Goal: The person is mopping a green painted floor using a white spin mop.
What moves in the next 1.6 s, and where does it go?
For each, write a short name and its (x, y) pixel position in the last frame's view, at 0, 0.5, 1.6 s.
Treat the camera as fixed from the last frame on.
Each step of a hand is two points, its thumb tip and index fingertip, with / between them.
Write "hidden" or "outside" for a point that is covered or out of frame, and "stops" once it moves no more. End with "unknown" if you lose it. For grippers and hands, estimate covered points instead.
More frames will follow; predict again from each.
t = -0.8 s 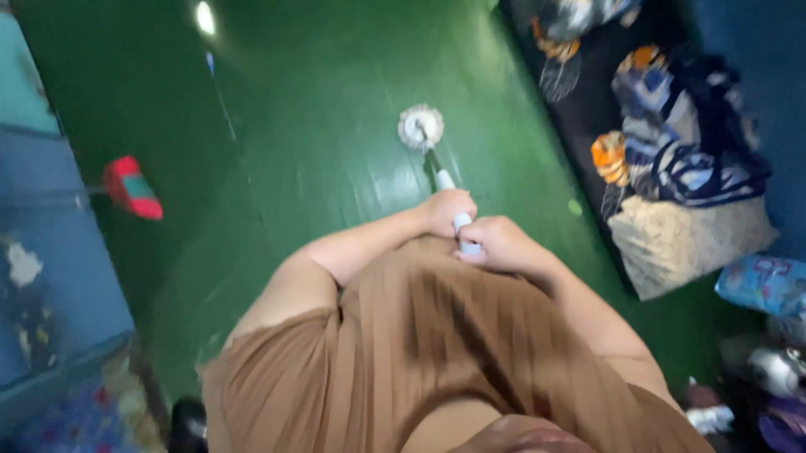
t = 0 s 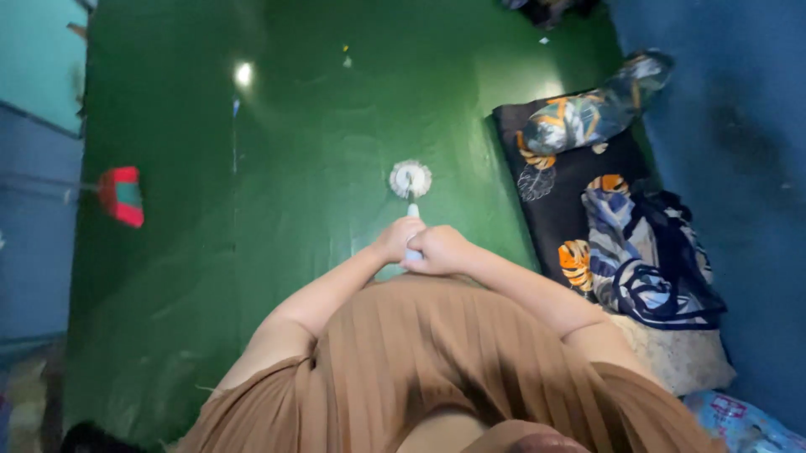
white spin mop: (412, 201) (400, 201) (408, 180)
left hand: (423, 248)/(425, 240) (424, 249)/(426, 240) (438, 248)/(442, 234)
right hand: (404, 262)/(418, 254) (408, 266)/(420, 257) (421, 247)/(435, 250)

